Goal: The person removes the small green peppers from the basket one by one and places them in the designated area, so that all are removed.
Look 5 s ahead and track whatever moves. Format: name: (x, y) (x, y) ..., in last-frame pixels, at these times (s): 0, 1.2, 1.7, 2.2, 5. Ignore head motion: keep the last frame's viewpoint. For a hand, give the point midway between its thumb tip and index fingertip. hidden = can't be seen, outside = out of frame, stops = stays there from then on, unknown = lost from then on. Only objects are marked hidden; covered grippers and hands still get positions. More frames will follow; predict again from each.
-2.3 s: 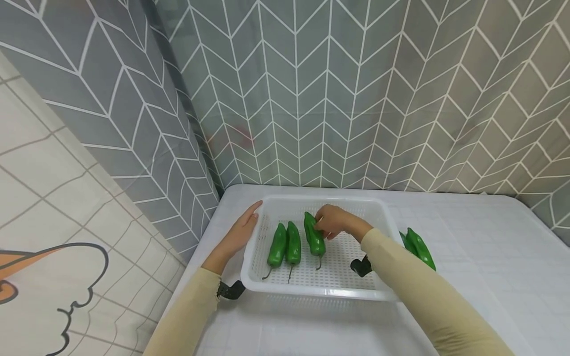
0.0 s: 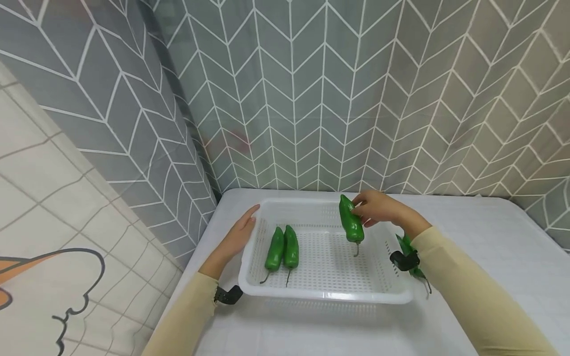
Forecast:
green pepper: (351, 221) (378, 219) (390, 219) (405, 222) hidden
right hand: (351, 210) (381, 211) (394, 208) (411, 211) unknown

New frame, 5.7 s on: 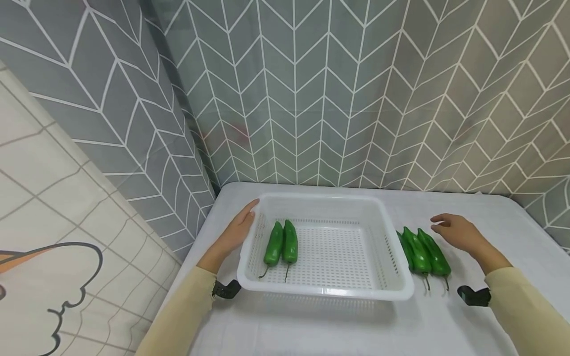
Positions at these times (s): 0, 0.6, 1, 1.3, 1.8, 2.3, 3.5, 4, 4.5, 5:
right hand: (436, 225) (409, 205) (395, 200) (385, 198) (366, 197) (349, 199) (317, 212) (310, 218) (303, 227) (298, 233)

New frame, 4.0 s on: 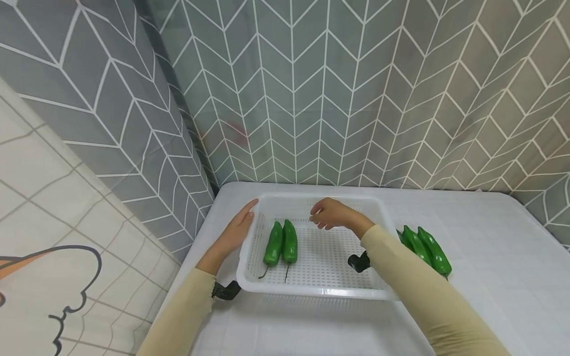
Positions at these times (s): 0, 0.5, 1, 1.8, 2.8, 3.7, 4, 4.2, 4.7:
green pepper: (289, 242) (289, 242) (289, 242) (290, 243) (301, 237) (323, 228) (326, 227) (330, 225) (339, 222)
right hand: (309, 219) (302, 227) (297, 233) (290, 238) (301, 231) (323, 220) (326, 218) (330, 216) (339, 214)

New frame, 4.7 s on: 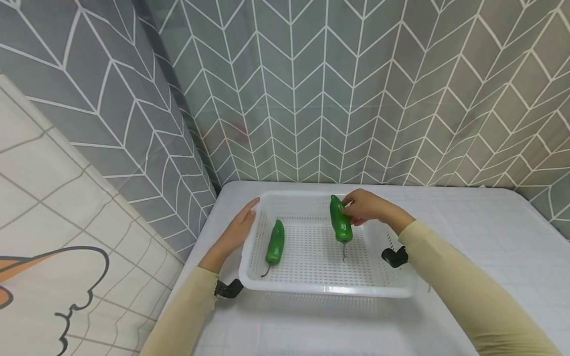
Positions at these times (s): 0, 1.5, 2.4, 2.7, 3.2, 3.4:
green pepper: (340, 220) (372, 213) (399, 212) (407, 213) (416, 216) (418, 218)
right hand: (340, 211) (374, 202) (402, 203) (411, 204) (422, 207) (424, 208)

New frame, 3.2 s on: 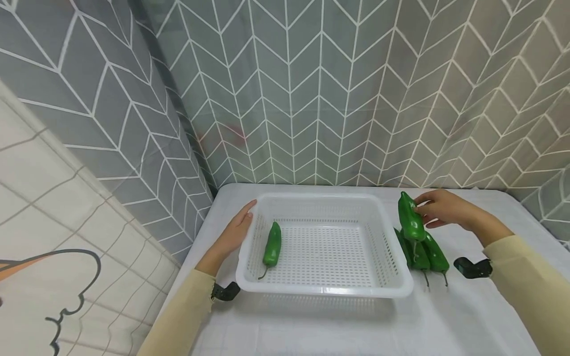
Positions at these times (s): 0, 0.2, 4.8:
green pepper: (411, 218) (413, 219) (449, 249)
right hand: (416, 208) (418, 209) (443, 218)

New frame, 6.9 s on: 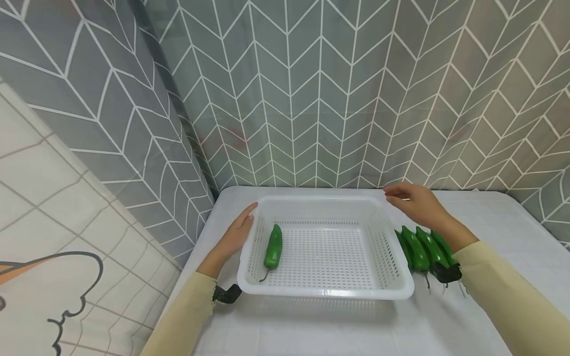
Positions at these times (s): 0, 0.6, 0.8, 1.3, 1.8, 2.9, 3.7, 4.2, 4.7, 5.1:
right hand: (387, 195) (371, 191) (365, 190) (349, 192) (334, 199) (299, 224) (283, 237) (277, 244) stops

